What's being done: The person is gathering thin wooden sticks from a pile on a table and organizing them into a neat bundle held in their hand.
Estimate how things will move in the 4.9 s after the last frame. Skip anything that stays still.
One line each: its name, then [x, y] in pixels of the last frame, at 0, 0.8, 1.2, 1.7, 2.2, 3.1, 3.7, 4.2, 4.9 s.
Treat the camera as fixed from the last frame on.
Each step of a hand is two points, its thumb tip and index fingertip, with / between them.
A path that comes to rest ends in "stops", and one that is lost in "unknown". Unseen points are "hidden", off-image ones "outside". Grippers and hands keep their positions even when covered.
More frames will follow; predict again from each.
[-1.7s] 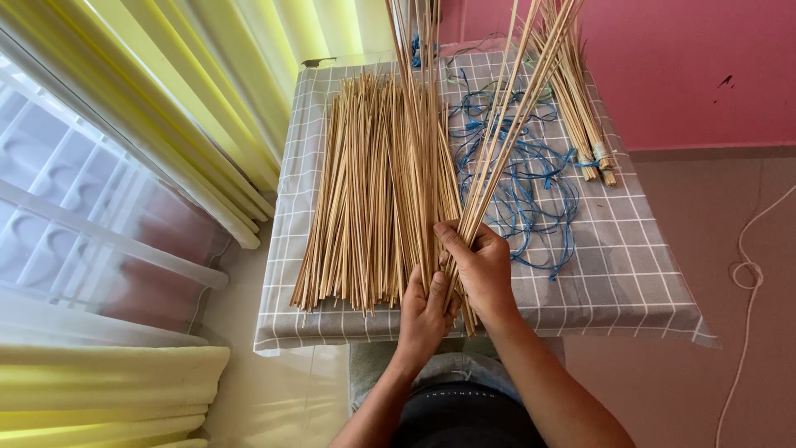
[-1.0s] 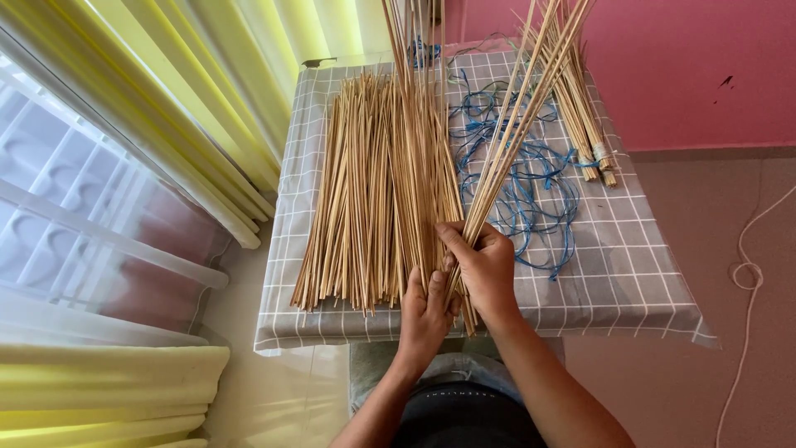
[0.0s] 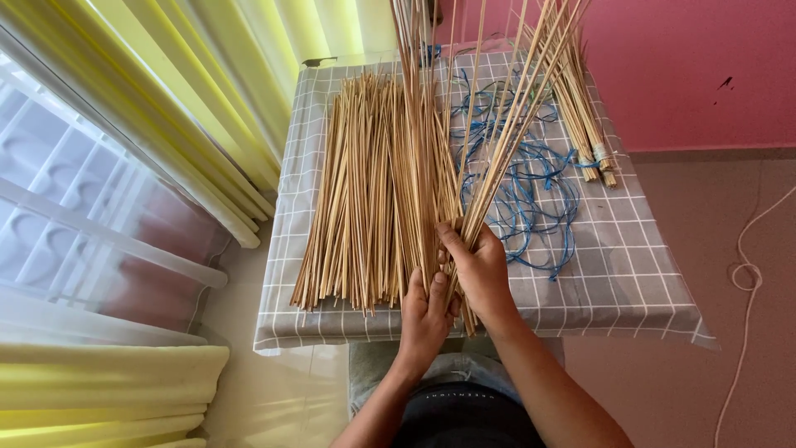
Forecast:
left hand: [438, 275]/[422, 260] [438, 273]/[421, 261] [437, 273]/[437, 261] [444, 276]/[438, 261] [440, 277]/[430, 263] [435, 277]/[448, 268] [437, 276]/[448, 263] [440, 278]/[443, 260] [440, 278]/[451, 263]

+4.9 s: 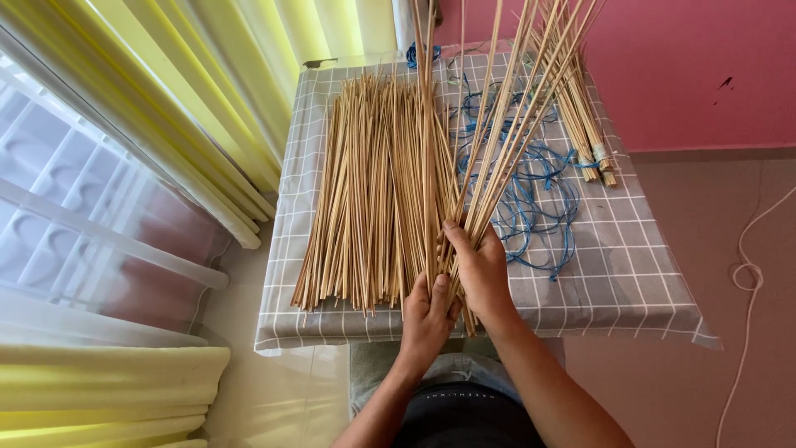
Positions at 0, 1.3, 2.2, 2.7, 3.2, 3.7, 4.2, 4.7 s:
left hand: [440, 279]/[451, 263] [439, 279]/[445, 277] [445, 281]/[453, 287] [438, 278]/[449, 292] [436, 275]/[447, 283] [435, 276]/[448, 289] [436, 280]/[445, 282] [438, 280]/[447, 265]
right hand: [445, 221]/[450, 220] [446, 225]/[448, 225] [440, 226]/[436, 225] [441, 225]/[440, 224] [438, 227]/[441, 225] [442, 225]/[436, 223] [428, 234]/[422, 226] [432, 232]/[430, 233]

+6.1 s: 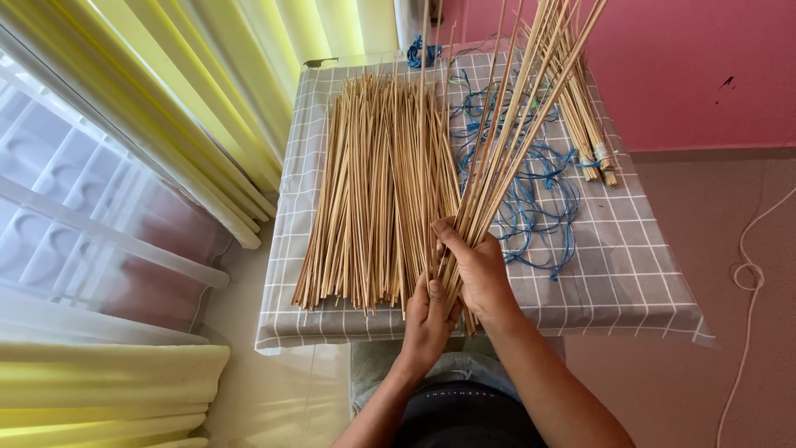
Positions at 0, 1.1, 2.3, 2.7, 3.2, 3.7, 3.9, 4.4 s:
bundle of thin wooden sticks: [499, 164] [489, 165] [658, 195] [571, 156] [487, 163] [461, 179] [486, 189] [546, 194]
left hand: [438, 280]/[453, 268] [434, 279]/[442, 252] [653, 240]/[650, 221] [590, 190]/[560, 228] [511, 189]/[499, 228] [490, 197]/[465, 242] [469, 211]/[480, 205] [307, 187]/[307, 191]
right hand: [437, 227]/[436, 230] [429, 223]/[428, 235] [518, 236]/[540, 256] [498, 257]/[519, 283] [473, 315]/[483, 336] [468, 322]/[483, 348] [481, 320]/[500, 351] [517, 308]/[531, 342]

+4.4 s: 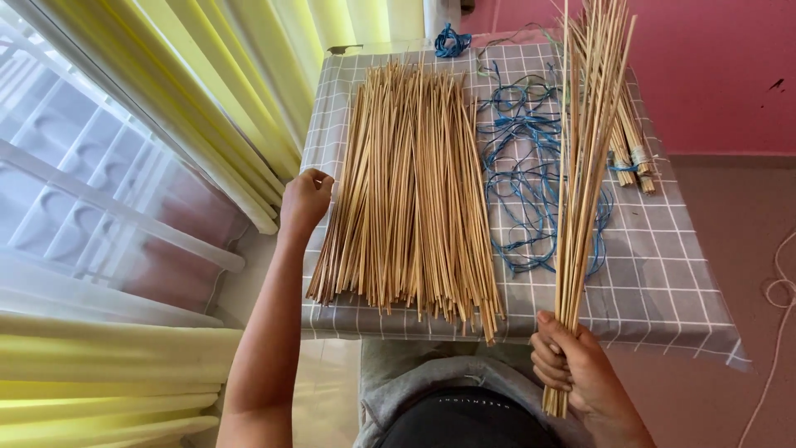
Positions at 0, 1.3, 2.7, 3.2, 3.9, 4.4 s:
bundle of thin wooden sticks: [582, 199] [569, 200] [557, 201] [614, 200] [602, 203] [565, 180]
single thin wooden stick: [336, 189] [335, 175] [500, 172] [542, 166] [541, 176] hidden
single thin wooden stick: hidden hidden hidden [407, 191] [413, 181] [521, 183]
left hand: [328, 178]/[328, 182] [334, 148]/[332, 156] [447, 185]/[444, 187] [424, 201]/[407, 213] [422, 180]/[417, 190] [526, 216]/[526, 217]
right hand: [542, 318]/[555, 354] [537, 321]/[551, 355] [533, 309]/[532, 346] [570, 302]/[568, 336] [558, 298]/[553, 329] [514, 293]/[518, 322]

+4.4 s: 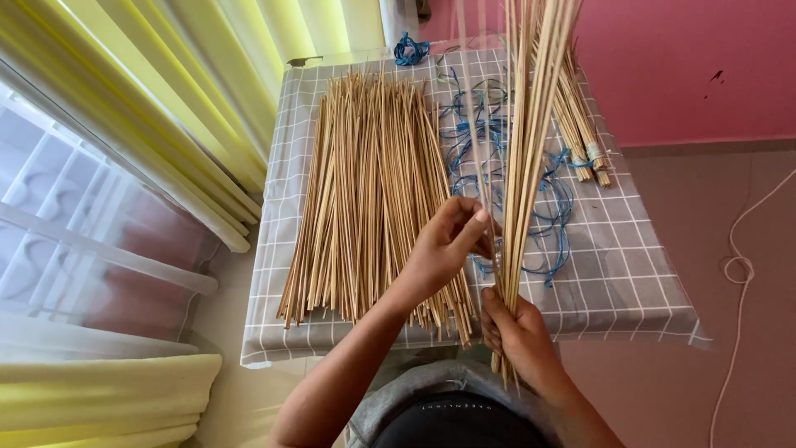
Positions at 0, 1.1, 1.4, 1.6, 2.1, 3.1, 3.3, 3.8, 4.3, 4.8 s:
bundle of thin wooden sticks: [522, 180] [526, 177] [534, 184] [582, 189] [557, 188] [529, 189] [507, 189] [505, 182] [544, 195] [563, 207]
single thin wooden stick: hidden hidden hidden hidden [383, 211] [435, 220] [458, 219] [451, 208] [488, 212] [509, 217]
left hand: [486, 219]/[487, 220] [573, 210]/[542, 246] [467, 226]/[454, 206] [390, 210]/[380, 227] [379, 210]/[375, 226] [437, 232]/[439, 239] [465, 246]/[464, 252] [462, 248]/[461, 252] [383, 228]/[380, 222] [375, 218]/[404, 183]
right hand: [483, 295]/[489, 323] [496, 294]/[511, 327] [502, 299]/[521, 334] [522, 293]/[538, 332] [512, 304]/[530, 339] [496, 294]/[486, 319] [477, 293]/[471, 313] [469, 297]/[469, 327] [510, 301]/[500, 324] [524, 302]/[518, 329]

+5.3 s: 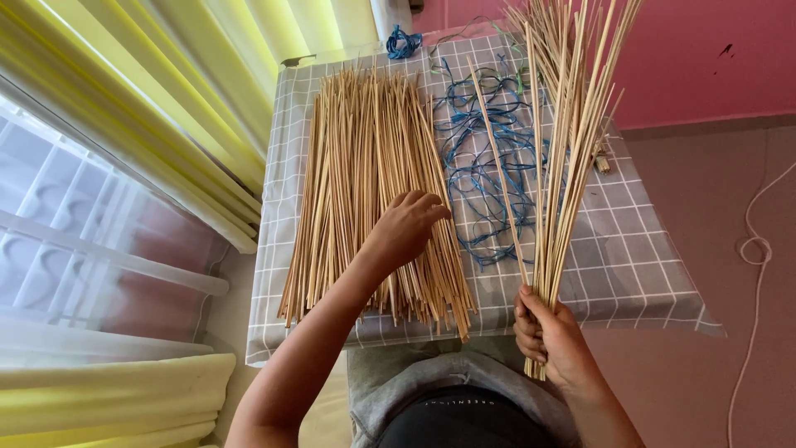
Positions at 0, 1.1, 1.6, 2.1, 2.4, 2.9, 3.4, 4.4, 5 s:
bundle of thin wooden sticks: [563, 193] [561, 192] [532, 190] [539, 192] [541, 190] [594, 189] [596, 193] [580, 173] [588, 157]
single thin wooden stick: [507, 205] [505, 210] [488, 224] [491, 216] [493, 215] [535, 201] [533, 203] [521, 205] [531, 153]
single thin wooden stick: hidden hidden hidden hidden hidden hidden hidden [414, 179] [385, 62]
left hand: [428, 226]/[450, 217] [449, 219]/[451, 207] [435, 215]/[438, 207] [435, 227]/[443, 209] [436, 212]/[453, 210] [486, 187]/[504, 182] [420, 174]/[424, 182] [406, 107]/[401, 109] outside/[369, 14]
right hand: [526, 292]/[520, 318] [525, 292]/[521, 320] [512, 296]/[512, 320] [518, 292]/[514, 316] [519, 292]/[516, 317] [550, 286]/[543, 312] [548, 285]/[543, 311] [541, 286]/[537, 312] [537, 240]/[525, 263]

